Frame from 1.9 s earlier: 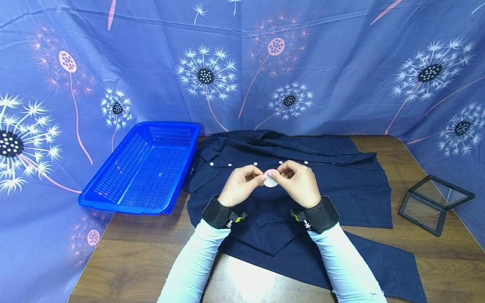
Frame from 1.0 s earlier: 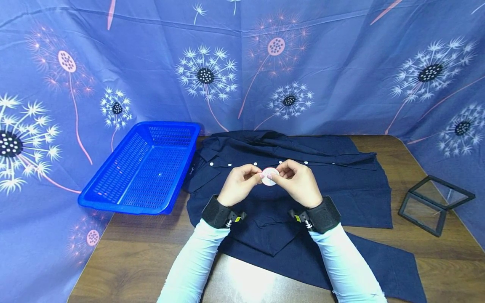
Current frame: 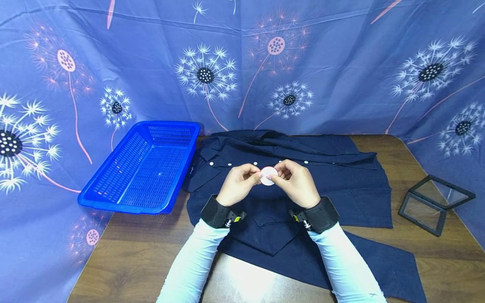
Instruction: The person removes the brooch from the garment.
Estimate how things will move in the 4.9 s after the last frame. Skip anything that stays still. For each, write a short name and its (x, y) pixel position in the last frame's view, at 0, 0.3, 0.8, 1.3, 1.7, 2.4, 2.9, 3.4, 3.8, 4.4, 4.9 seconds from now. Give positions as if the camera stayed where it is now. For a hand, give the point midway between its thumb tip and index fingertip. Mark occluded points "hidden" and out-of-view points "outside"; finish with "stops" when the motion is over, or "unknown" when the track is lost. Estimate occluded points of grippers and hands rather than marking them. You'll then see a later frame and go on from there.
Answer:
round red pin badge: (268, 176) (268, 176) (268, 176) (268, 176) (268, 176) (269, 176) (269, 175) (268, 175) (266, 174) (261, 168) (260, 167)
left hand: (267, 176) (267, 176) (266, 175) (266, 176) (266, 176) (267, 176) (266, 175) (265, 175) (264, 173) (258, 168) (257, 167)
right hand: (277, 175) (277, 174) (277, 174) (276, 175) (276, 175) (277, 175) (276, 175) (275, 173) (277, 168) (279, 165) (273, 169)

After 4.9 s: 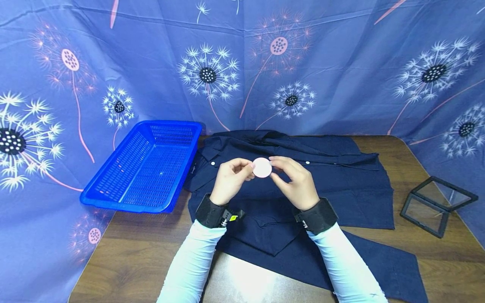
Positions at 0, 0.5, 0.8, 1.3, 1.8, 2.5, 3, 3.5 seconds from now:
round red pin badge: (262, 167) (262, 168) (261, 169) (262, 169) (266, 168) (292, 161) (323, 164) (362, 168)
right hand: (275, 170) (275, 171) (275, 172) (276, 172) (279, 170) (306, 166) (337, 167) (379, 171)

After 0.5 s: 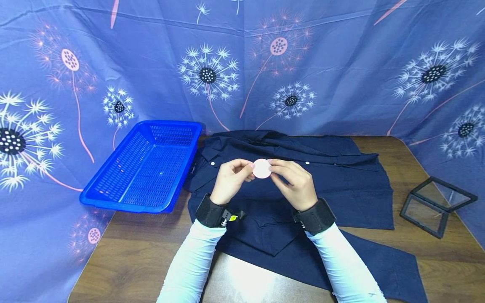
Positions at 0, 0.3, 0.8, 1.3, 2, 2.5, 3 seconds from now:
round red pin badge: (261, 168) (261, 169) (262, 169) (266, 168) (292, 161) (323, 164) (362, 168)
right hand: (275, 172) (275, 172) (276, 172) (279, 171) (306, 166) (337, 167) (378, 172)

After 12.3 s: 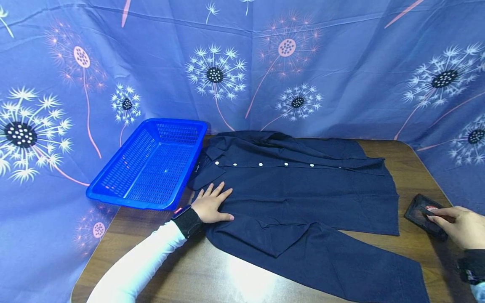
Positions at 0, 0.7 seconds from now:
right hand: (443, 210) (437, 223)

